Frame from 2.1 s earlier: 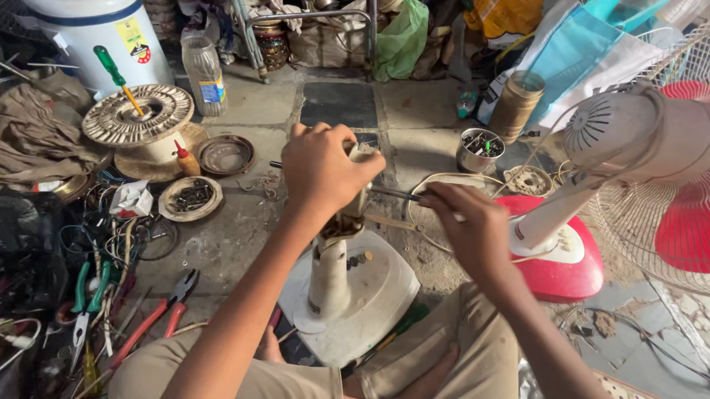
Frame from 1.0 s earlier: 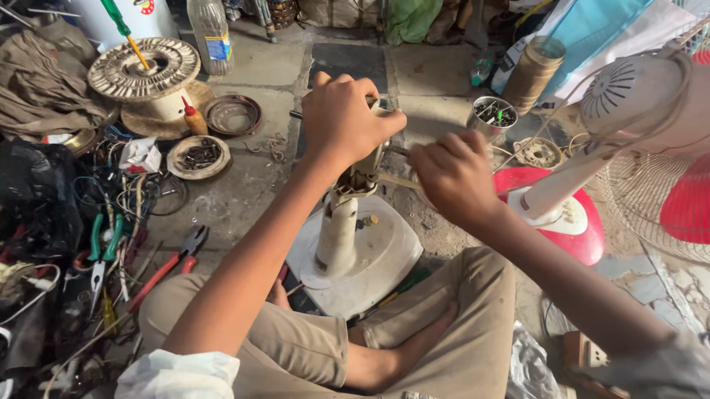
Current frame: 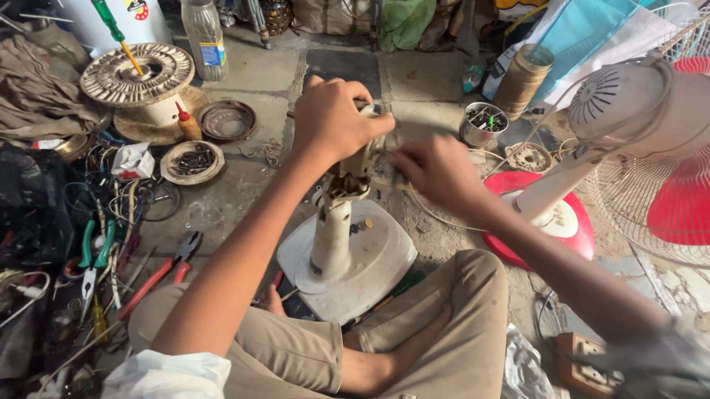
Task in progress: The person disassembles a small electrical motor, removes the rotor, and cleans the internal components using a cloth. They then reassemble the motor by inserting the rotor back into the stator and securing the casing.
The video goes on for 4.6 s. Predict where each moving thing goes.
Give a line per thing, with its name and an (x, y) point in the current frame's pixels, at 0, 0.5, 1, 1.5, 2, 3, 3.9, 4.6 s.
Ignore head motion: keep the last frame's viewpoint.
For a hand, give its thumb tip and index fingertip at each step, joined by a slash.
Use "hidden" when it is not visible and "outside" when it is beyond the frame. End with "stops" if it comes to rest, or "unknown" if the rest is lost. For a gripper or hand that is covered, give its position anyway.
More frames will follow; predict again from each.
square motor stator with copper windings: hidden hidden hidden (344, 143) (363, 145) (269, 203) (330, 263) (342, 269)
rotor with long steel shaft: (386, 152) (386, 157) (386, 143) (386, 143) (376, 148) (361, 156) (363, 156) (370, 149)
round metal motor end cover: (367, 144) (369, 151) (355, 136) (365, 142) (385, 145) (391, 150) stops
left hand: (387, 121)/(367, 108) (393, 125)/(370, 109) (371, 108)/(352, 97) (367, 166)/(361, 104) (376, 178)/(346, 106) (288, 235)/(243, 161) (346, 288)/(288, 246) (386, 173)/(365, 132)
right hand: (398, 163)/(406, 170) (427, 180)/(421, 173) (461, 182)/(485, 197) (450, 209)/(461, 178) (388, 182)/(371, 96) (394, 182)/(377, 107) (364, 248)/(335, 248) (375, 247)/(342, 247)

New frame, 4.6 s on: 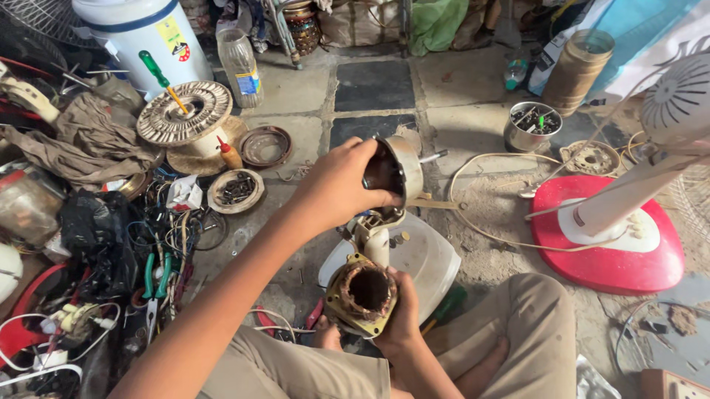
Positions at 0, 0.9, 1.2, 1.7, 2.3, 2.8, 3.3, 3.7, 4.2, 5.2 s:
square motor stator with copper windings: (362, 295) (357, 302) (347, 308) (365, 306) (374, 304) (387, 300) (382, 299) (381, 303) (373, 305) (366, 323)
rotor with long steel shaft: (380, 172) (361, 174) stops
left hand: (395, 203)/(370, 159) (313, 292)/(345, 275) (305, 297)/(341, 280) (343, 299)/(340, 279) (355, 290)/(334, 271) (350, 308)/(360, 286) (372, 320)/(360, 278) (368, 323)/(362, 278) (353, 321)/(355, 277) (332, 326)/(351, 296)
right hand: (395, 271)/(360, 271) (387, 272)/(360, 266) (375, 273)/(353, 269) (358, 346)/(375, 272) (364, 339)/(386, 277) (400, 303)/(396, 275) (400, 297)/(381, 289) (397, 300)/(386, 283) (379, 304)/(381, 281) (392, 313)/(385, 280)

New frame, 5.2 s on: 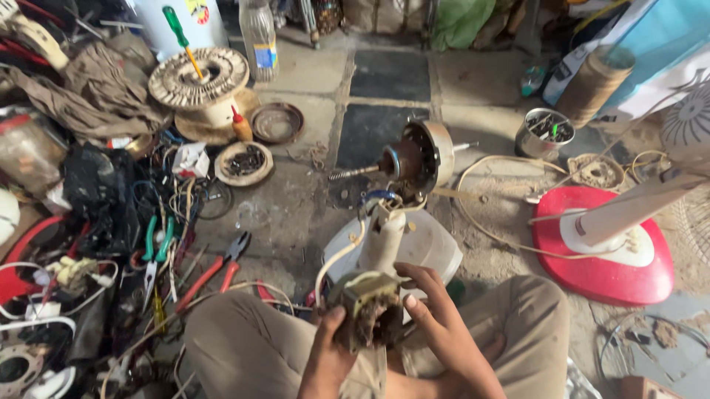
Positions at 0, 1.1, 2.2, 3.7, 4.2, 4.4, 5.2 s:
white table fan stand: (383, 246) (383, 246) (339, 225) (297, 192) (299, 192) (300, 192) (307, 196)
square motor stator with copper windings: (372, 310) (439, 390) (449, 395) (381, 295) (403, 301) stops
rotor with long steel shaft: (402, 161) (402, 161) (452, 205) (426, 211) (426, 211) (426, 211) (452, 202)
round metal motor end cover: (433, 154) (433, 154) (476, 208) (433, 200) stops
left hand: (338, 310)/(358, 283) (371, 324)/(393, 339) (385, 236)/(363, 202) (361, 214)/(368, 196) (355, 217)/(365, 196) (355, 218)/(366, 199) (369, 225)/(364, 181)
right hand: (404, 302)/(396, 269) outside/(443, 352) (462, 398)/(454, 365) (390, 297)/(399, 285) (434, 317)/(428, 301) (435, 305)/(430, 293) (447, 220)/(441, 226)

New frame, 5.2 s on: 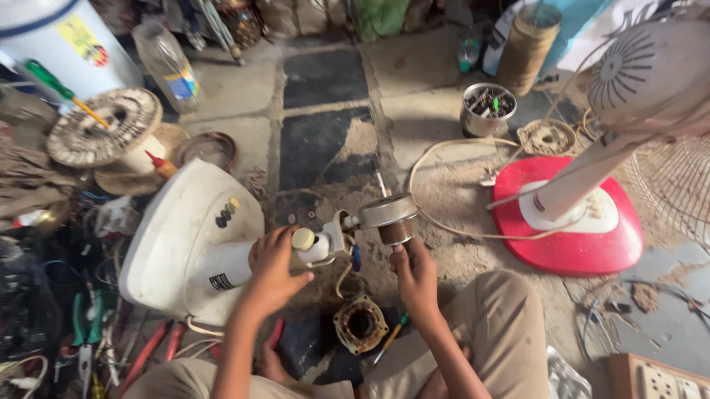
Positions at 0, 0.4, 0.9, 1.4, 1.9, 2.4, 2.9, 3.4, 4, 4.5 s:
white table fan stand: (222, 266) (207, 283) stops
rotor with long steel shaft: (395, 231) (375, 228) (347, 227) (343, 216) (345, 216) (346, 216) (347, 218) (358, 223) (371, 247) (375, 249)
round metal motor end cover: (388, 209) (370, 196) (349, 197) (347, 188) (348, 188) (349, 188) (351, 189) (361, 193) (371, 200) (374, 205)
left hand: (313, 273)/(296, 224) (371, 195)/(372, 200) (356, 187)/(358, 208) (347, 182)/(330, 180) (350, 184)/(329, 178) (351, 185)/(330, 177) (352, 185)/(332, 179) (361, 193)/(337, 184) (379, 201)/(347, 187) (382, 210)/(345, 186)
right hand: (398, 246)/(395, 253) (374, 249)/(382, 245) (371, 220)/(340, 246) (379, 280)/(363, 291) (381, 280)/(364, 290) (381, 283)/(367, 294) (381, 282)/(366, 292) (354, 232)/(366, 214) (375, 243)/(370, 239) (359, 246)/(369, 225)

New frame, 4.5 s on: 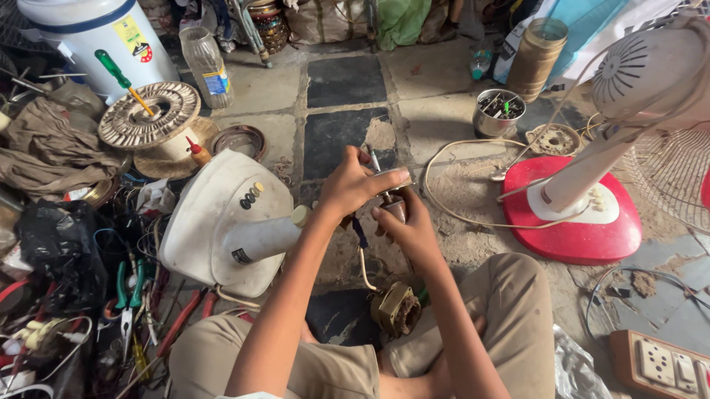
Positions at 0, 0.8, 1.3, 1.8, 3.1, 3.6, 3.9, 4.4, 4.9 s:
rotor with long steel shaft: (392, 212) (392, 223) (399, 231) (399, 232) (534, 334) (527, 329) (523, 325) (508, 313) (479, 329)
round metal motor end cover: (390, 182) (396, 186) (399, 195) (396, 197) (456, 236) (430, 217) (429, 207) (436, 194) (436, 194)
left hand: (400, 178)/(365, 161) (404, 181)/(371, 166) (412, 181)/(377, 171) (409, 180)/(380, 174) (484, 222)/(439, 207) (454, 192)/(427, 197) (445, 180)/(424, 191) (480, 245)/(490, 254) (455, 273)/(466, 270)
right hand: (377, 213)/(386, 197) (375, 220)/(389, 212) (410, 217)/(394, 224) (371, 231)/(383, 226) (537, 324)/(531, 322) (531, 321)/(521, 317) (526, 318)/(515, 313) (518, 313)/(507, 296) (507, 337)/(473, 308)

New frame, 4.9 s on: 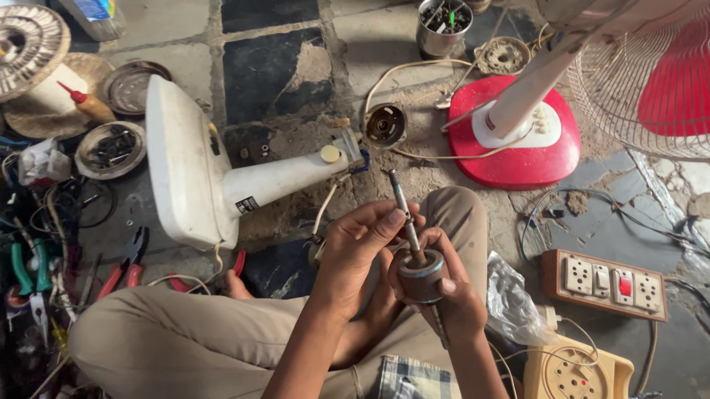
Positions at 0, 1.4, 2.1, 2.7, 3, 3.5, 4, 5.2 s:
square motor stator with copper windings: (317, 255) (337, 239) (347, 235) (342, 237) (341, 237) (341, 238) (338, 236) (344, 235)
rotor with long steel shaft: (422, 274) (432, 237) (408, 238) (354, 241) (351, 242) (351, 243) (356, 246) (399, 292)
left hand: (397, 220)/(409, 214) (336, 234)/(312, 226) (323, 223)/(325, 223) (316, 225)/(323, 230) (315, 226)/(322, 227) (317, 225)/(323, 230) (321, 226)/(317, 224) (319, 230)/(325, 218)
right hand: (448, 282)/(418, 249) (432, 244)/(434, 223) (408, 252)/(416, 222) (348, 257)/(360, 223) (345, 258)/(357, 224) (344, 260)/(358, 226) (350, 260)/(366, 229) (333, 244)/(355, 222)

